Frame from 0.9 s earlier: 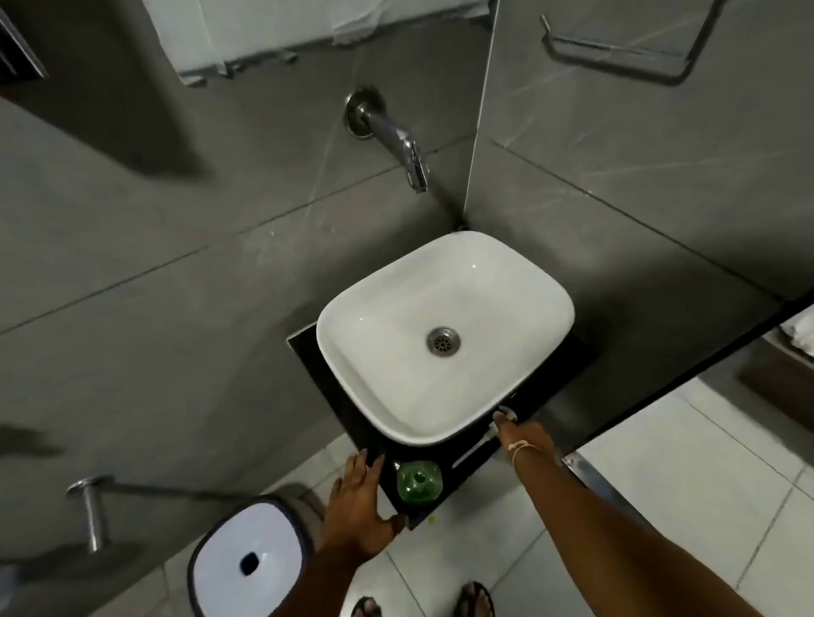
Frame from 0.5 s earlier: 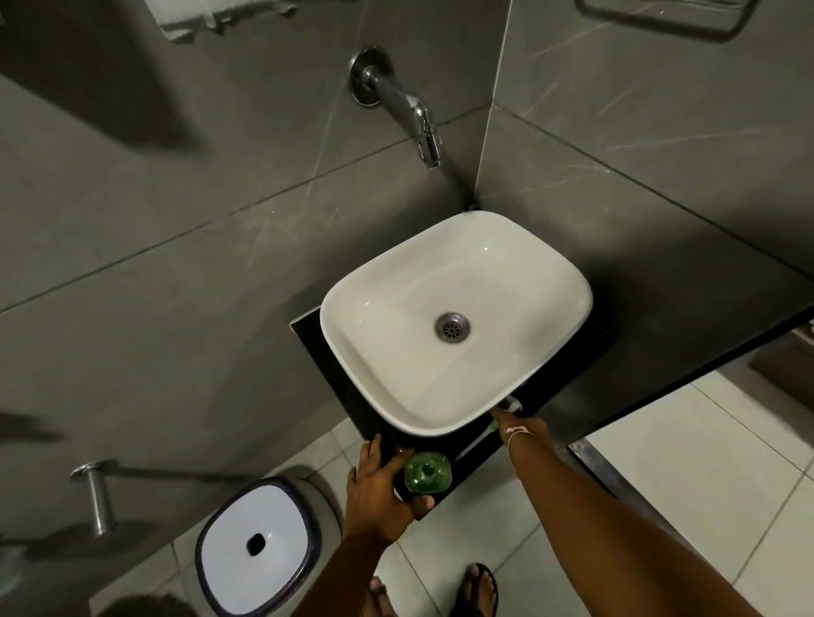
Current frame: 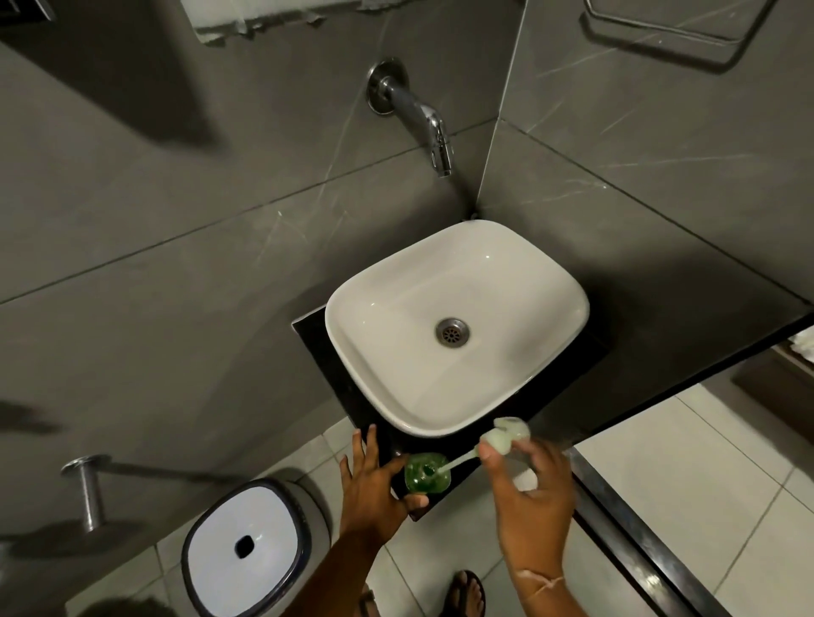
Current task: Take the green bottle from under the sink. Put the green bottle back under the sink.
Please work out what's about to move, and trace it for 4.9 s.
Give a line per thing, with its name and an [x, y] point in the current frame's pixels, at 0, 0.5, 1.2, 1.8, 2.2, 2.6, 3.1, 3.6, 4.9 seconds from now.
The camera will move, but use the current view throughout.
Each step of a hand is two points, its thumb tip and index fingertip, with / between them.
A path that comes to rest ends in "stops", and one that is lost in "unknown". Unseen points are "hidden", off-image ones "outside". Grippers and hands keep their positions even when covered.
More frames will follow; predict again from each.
white pump cap with dip tube: [500, 438] [428, 467] [430, 462] [431, 468] stops
right hand: [483, 450]/[499, 443] [420, 477]/[438, 464] [399, 469]/[437, 473] [407, 478]/[429, 450] [417, 481]/[424, 451] [409, 476]/[427, 450] [405, 475]/[436, 464] [402, 476]/[433, 467] [426, 466]/[427, 447]

